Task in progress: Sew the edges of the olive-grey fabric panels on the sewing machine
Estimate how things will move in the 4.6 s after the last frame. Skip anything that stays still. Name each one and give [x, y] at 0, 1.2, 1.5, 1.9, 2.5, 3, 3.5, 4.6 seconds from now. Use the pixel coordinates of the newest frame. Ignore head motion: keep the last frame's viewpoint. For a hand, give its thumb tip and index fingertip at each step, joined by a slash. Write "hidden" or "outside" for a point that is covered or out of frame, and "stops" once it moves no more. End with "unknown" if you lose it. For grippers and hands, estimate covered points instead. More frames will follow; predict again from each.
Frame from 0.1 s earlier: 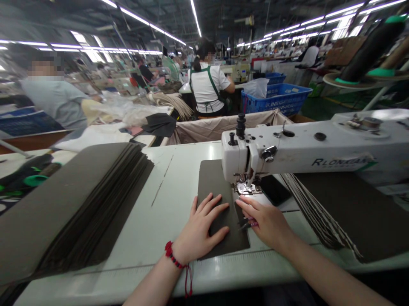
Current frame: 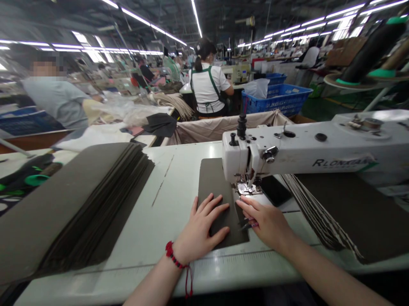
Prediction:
olive-grey fabric panel: [220, 196] hidden hidden [216, 167] [203, 229] outside outside [232, 259]
pink thread snips: [251, 224] [250, 223] [250, 222] [249, 221] [252, 222] [293, 233] [349, 270] [360, 305]
right hand: [252, 215]/[238, 202] [257, 219]/[238, 203] [256, 218]/[238, 203] [253, 217]/[238, 203] [259, 223]/[240, 209] [265, 249]/[265, 240] [314, 279]/[315, 273] [329, 294]/[314, 278]

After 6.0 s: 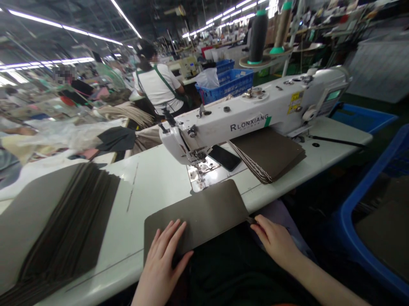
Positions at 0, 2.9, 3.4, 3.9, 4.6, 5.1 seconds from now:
pink thread snips: [253, 222] [233, 184] stops
oil bottle with green nozzle: hidden hidden hidden [202, 218] [200, 202] [183, 198]
right hand: [255, 226]/[257, 231] [199, 225]/[184, 216] unknown

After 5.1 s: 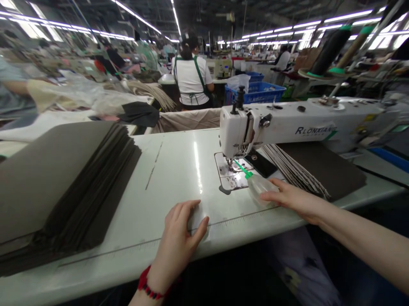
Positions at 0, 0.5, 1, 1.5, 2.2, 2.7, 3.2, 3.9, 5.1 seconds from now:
oil bottle with green nozzle: [261, 188] [259, 189] [258, 188] [259, 188] [257, 204] [229, 205] [211, 197] [189, 178] [201, 171]
left hand: [206, 219]/[201, 205] [205, 219]/[201, 206] [205, 219]/[201, 206] [204, 220]/[201, 207] [204, 219]/[203, 207] [220, 227]/[214, 199] [210, 206]/[210, 192] [198, 186]/[189, 172] [206, 180]/[198, 165]
right hand: [261, 192]/[261, 187] [260, 193]/[260, 190] [260, 192]/[261, 191] [262, 194]/[259, 187] [264, 215]/[256, 200] [231, 217]/[229, 199] [216, 207]/[224, 192] [269, 203]/[269, 186] [268, 205]/[266, 188]

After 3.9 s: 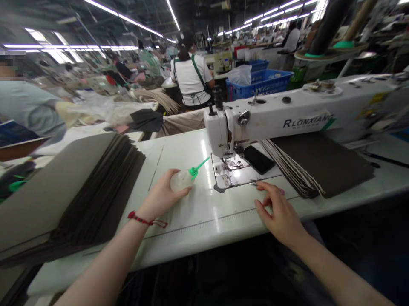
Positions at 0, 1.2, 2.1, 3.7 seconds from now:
oil bottle with green nozzle: [181, 180] [196, 172] stops
left hand: [190, 187]/[182, 174] [200, 181]/[193, 166] stops

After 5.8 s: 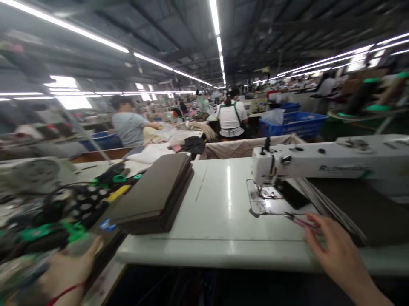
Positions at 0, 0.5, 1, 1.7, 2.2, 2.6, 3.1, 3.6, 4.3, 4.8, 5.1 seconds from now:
olive-grey fabric panel: [361, 207] [363, 202] [273, 251] [257, 234] [256, 229] [256, 228] [256, 227] [253, 220] [252, 206] [248, 192] [246, 185]
pink thread snips: [302, 221] [302, 221] [302, 221] [285, 210] [275, 224] stops
right hand: [310, 231]/[308, 215] [389, 238]/[371, 212] unknown

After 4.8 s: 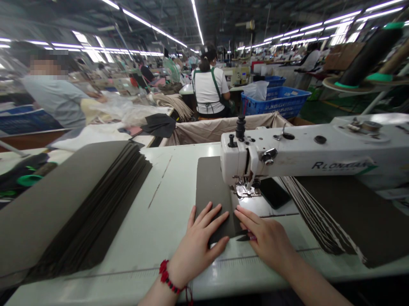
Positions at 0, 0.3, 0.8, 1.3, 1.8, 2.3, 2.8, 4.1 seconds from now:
olive-grey fabric panel: [217, 196] [215, 187] [212, 171] [212, 170] [211, 169] [212, 169] [212, 170] [185, 250]
pink thread snips: [247, 236] [247, 236] [248, 235] [247, 235] [247, 235] [247, 235] [247, 234] [294, 258]
left hand: [223, 237]/[230, 214] [224, 236]/[229, 212] [227, 223]/[226, 200] [225, 216]/[226, 197] [225, 213]/[225, 195] [225, 213]/[225, 194] [224, 213]/[225, 194] [156, 261]/[182, 241]
right hand: [255, 230]/[235, 212] [256, 232]/[236, 212] [257, 232]/[237, 213] [256, 232]/[237, 213] [256, 231]/[237, 213] [256, 232]/[237, 214] [256, 232]/[237, 214] [281, 259]/[280, 246]

